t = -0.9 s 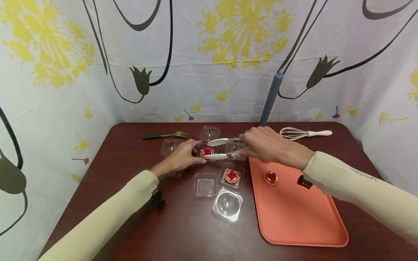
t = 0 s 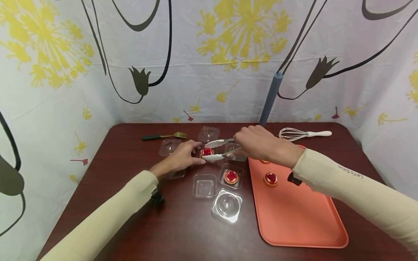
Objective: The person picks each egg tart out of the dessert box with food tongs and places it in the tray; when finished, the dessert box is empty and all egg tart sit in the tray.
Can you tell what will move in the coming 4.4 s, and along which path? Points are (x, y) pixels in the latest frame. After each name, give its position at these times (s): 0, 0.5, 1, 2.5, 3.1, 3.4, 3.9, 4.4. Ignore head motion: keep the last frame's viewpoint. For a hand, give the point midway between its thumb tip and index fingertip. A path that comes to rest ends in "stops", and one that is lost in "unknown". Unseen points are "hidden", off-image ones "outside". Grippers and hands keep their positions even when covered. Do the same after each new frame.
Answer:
white-tipped metal food tongs: (231, 147) (234, 147) (250, 144) (316, 158) (316, 163) stops
egg tart with red topping: (207, 153) (210, 150) (225, 145) (284, 152) (287, 157) stops
right hand: (241, 155) (245, 155) (265, 153) (328, 166) (329, 171) (329, 173) (329, 172) (333, 166)

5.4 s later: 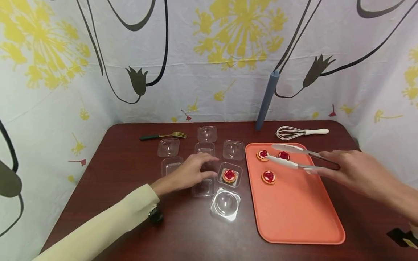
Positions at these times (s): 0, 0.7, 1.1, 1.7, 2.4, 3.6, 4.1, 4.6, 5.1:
white-tipped metal food tongs: (304, 159) (290, 164) (278, 167) (265, 171) (258, 171) (255, 171) (262, 164) (283, 161) (303, 168)
egg tart with red topping: (229, 175) (229, 175) (229, 175) (229, 175) (229, 175) (231, 174) (235, 166) (253, 159) (272, 163)
left hand: (221, 167) (226, 172) stops
right hand: (318, 164) (302, 168) (291, 172) (278, 177) (272, 175) (268, 179) (274, 171) (296, 167) (315, 174)

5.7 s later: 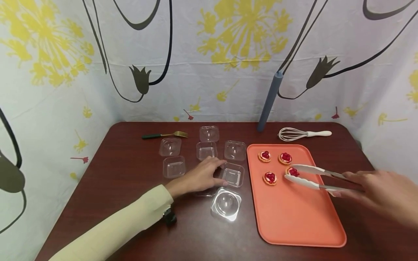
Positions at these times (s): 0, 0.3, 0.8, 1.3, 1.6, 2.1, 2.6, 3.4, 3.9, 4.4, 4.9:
white-tipped metal food tongs: (324, 180) (324, 183) (322, 183) (322, 184) (323, 177) (324, 171) (334, 169) (346, 166) (348, 168) (348, 169) (348, 175)
right hand: (342, 189) (340, 193) (338, 194) (337, 192) (342, 184) (339, 180) (344, 179) (352, 181) (357, 180) stops

